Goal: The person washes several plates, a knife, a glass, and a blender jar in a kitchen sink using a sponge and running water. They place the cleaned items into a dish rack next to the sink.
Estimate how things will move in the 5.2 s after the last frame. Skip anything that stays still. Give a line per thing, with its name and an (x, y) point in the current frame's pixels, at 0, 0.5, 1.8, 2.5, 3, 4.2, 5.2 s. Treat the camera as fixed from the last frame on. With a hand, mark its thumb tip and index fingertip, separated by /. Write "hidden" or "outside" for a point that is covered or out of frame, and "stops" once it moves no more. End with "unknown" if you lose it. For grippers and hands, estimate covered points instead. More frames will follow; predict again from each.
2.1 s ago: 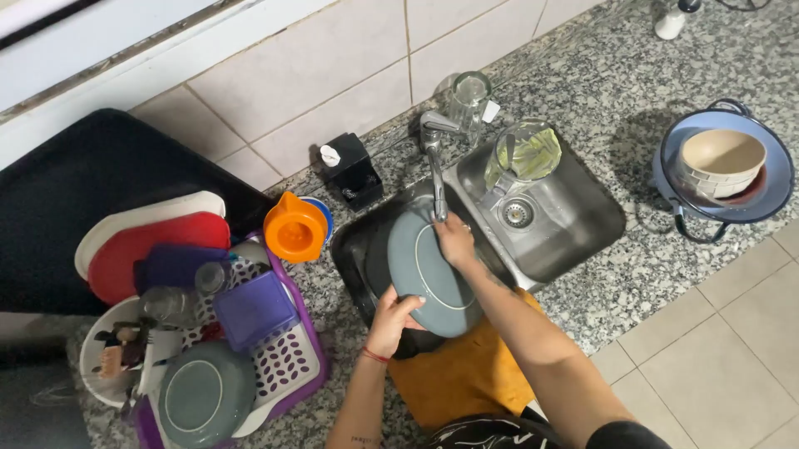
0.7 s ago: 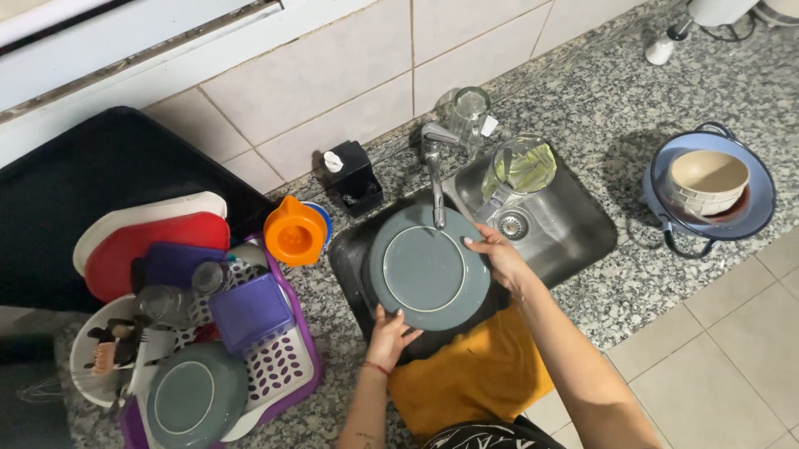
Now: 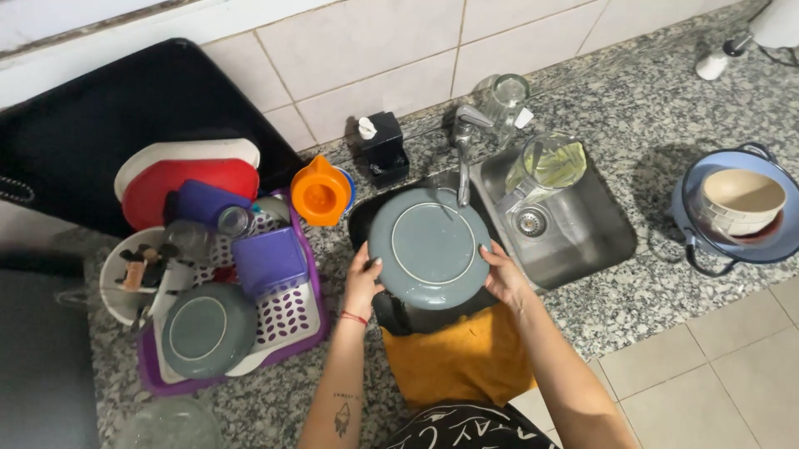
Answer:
large gray-blue plate: (429, 247) (450, 279) (430, 328) (418, 316) (338, 319) (241, 322) (243, 318)
purple and clear nested plastic containers: (270, 261) (270, 261) (255, 269) (248, 311) outside outside outside
left hand: (380, 258)/(367, 240) (390, 284)/(384, 277) (225, 292)/(231, 296) (265, 353)/(218, 328) outside (258, 379)/(272, 373) (229, 399)/(216, 395)
right hand: (479, 248)/(478, 238) (489, 283)/(495, 279) (459, 360)/(467, 338) (447, 349)/(453, 322) (380, 347)/(381, 338) (278, 368)/(286, 373) (326, 372)/(322, 354)

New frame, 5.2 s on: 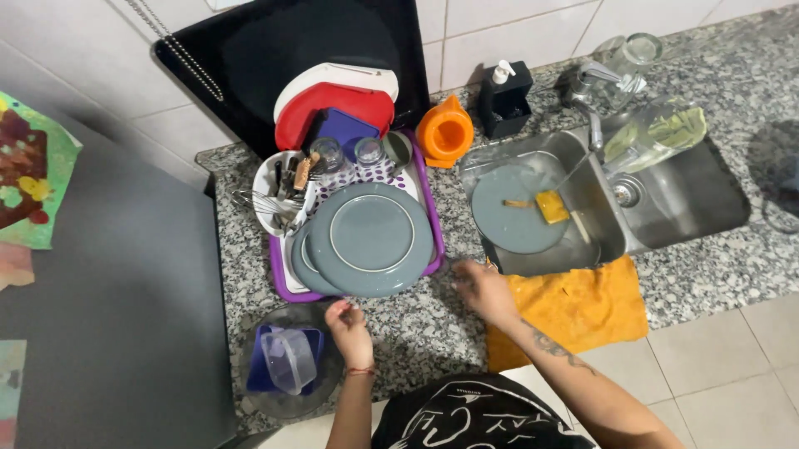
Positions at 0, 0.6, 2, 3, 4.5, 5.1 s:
small gray-blue dish: (321, 258) (321, 259) hidden (404, 233) hidden hidden
left hand: (355, 308)/(344, 304) (304, 272)/(304, 275) (360, 308)/(341, 295) (355, 282)/(334, 274) (346, 289)/(335, 289) (486, 274)/(484, 270)
right hand: (458, 286)/(456, 269) (411, 279)/(379, 248) (427, 273)/(394, 240) (396, 192)/(381, 168) (424, 260)/(424, 243) (535, 271)/(534, 261)

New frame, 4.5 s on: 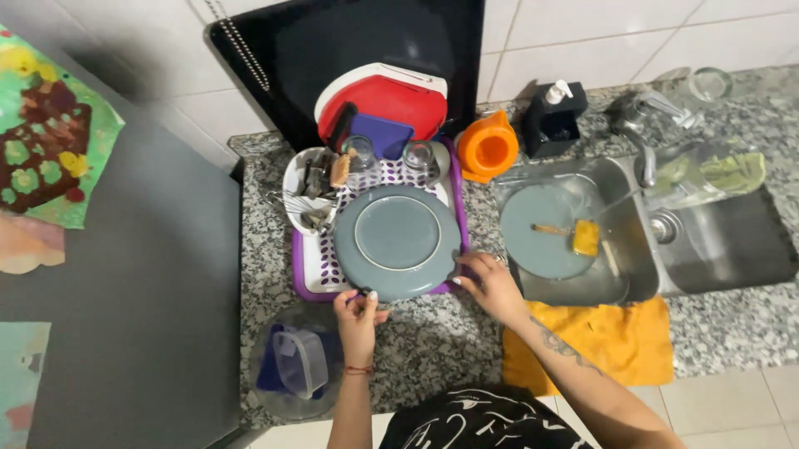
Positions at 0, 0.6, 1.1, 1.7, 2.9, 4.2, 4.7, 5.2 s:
large gray-blue plate: (549, 231) (549, 231) (539, 233) (589, 210) (618, 208) (606, 222) (578, 206) (609, 231)
yellow sponge: (586, 237) (586, 237) (596, 228) (587, 224) (660, 188) hidden (776, 236) (776, 236)
left hand: (370, 296)/(358, 294) (518, 301)/(515, 295) (537, 261)/(522, 269) (598, 242)/(556, 208) (603, 234)/(569, 196) (559, 240)/(543, 215) (536, 241)/(517, 211) (548, 257)/(533, 237)
right hand: (457, 280)/(458, 261) (568, 303)/(567, 293) (587, 247)/(588, 230) (568, 234)/(571, 214) (591, 211)/(586, 210) (660, 248)/(657, 240) (633, 222)/(633, 214) (682, 244)/(684, 230)

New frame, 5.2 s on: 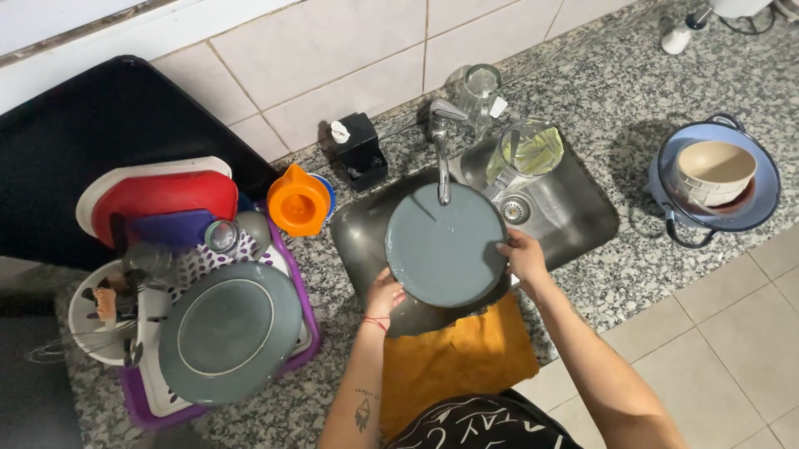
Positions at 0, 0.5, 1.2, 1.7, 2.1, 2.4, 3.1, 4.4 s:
large gray-blue plate: (446, 244) (406, 245) (423, 253) (421, 259) (455, 238) (447, 229) (429, 245) (431, 254)
left hand: (405, 284)/(391, 265) (373, 290)/(380, 258) (414, 274)/(403, 265) (378, 259)/(376, 261) (401, 258)/(395, 260) (393, 245)/(386, 237) (414, 252)/(407, 253) (427, 279)/(421, 266)
right hand: (497, 247)/(499, 230) (445, 242)/(448, 239) (443, 210)/(429, 209) (459, 218)/(460, 215) (491, 203)/(493, 196) (502, 199)/(500, 197) (415, 236)/(419, 208) (434, 199)/(442, 192)

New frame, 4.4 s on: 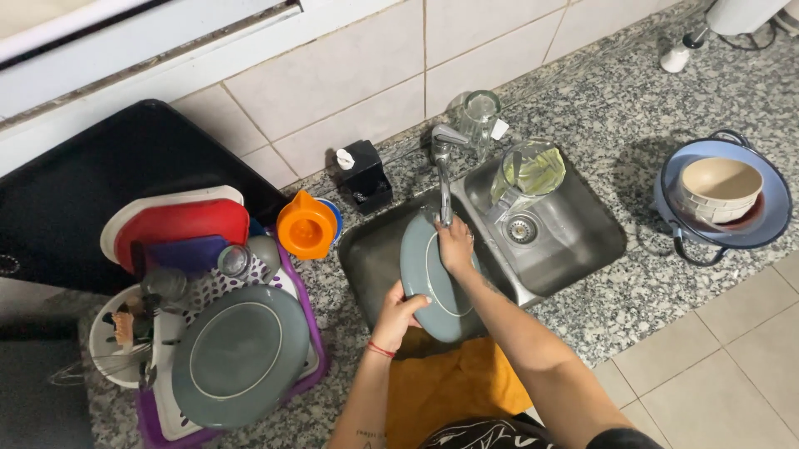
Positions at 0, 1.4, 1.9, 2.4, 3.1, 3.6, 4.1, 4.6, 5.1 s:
large gray-blue plate: (436, 274) (402, 259) (402, 279) (291, 336) (251, 345) (250, 345) (241, 349) stops
left hand: (431, 299)/(425, 286) (408, 265)/(396, 270) (385, 300)/(352, 290) (222, 406)/(220, 417) (167, 404)/(173, 430) (191, 422)/(192, 443) (271, 434)/outside (425, 314)/(417, 305) (435, 287)/(425, 278)
right hand: (438, 219)/(446, 212) (411, 254)/(406, 229) (444, 289)/(442, 282) (323, 339)/(333, 312) (265, 337)/(282, 318) (294, 352)/(304, 337) (363, 388)/(361, 375) (460, 314)/(460, 299) (463, 290)/(465, 282)

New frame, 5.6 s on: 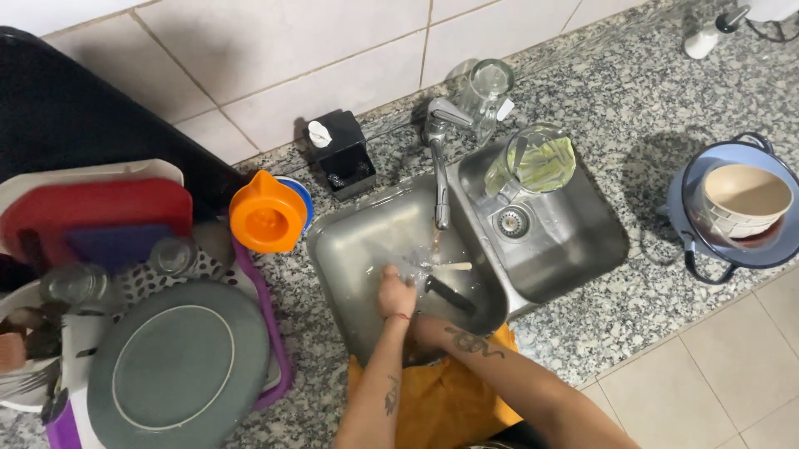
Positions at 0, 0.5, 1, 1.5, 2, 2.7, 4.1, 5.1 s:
yellow sponge: (402, 334) (411, 338) (421, 343) (423, 270) (429, 231) hidden (414, 246) (414, 246)
black-handled kitchen knife: (427, 282) (418, 270) (394, 284) (408, 284) (383, 341) (437, 241) (453, 262) (270, 398)
left hand: (408, 280)/(398, 277) (463, 273)/(448, 271) (403, 328)/(380, 287) (418, 325)/(408, 310) (390, 360)/(382, 367) (432, 252)/(427, 246) (409, 399)/(415, 389) outside/(224, 444)
right hand: (403, 361)/(407, 339) (413, 353)/(427, 345) (429, 352)/(426, 350) (405, 257)/(416, 277) (417, 243)/(431, 228) (471, 269)/(464, 270) (476, 271)/(471, 280) outside/(274, 417)

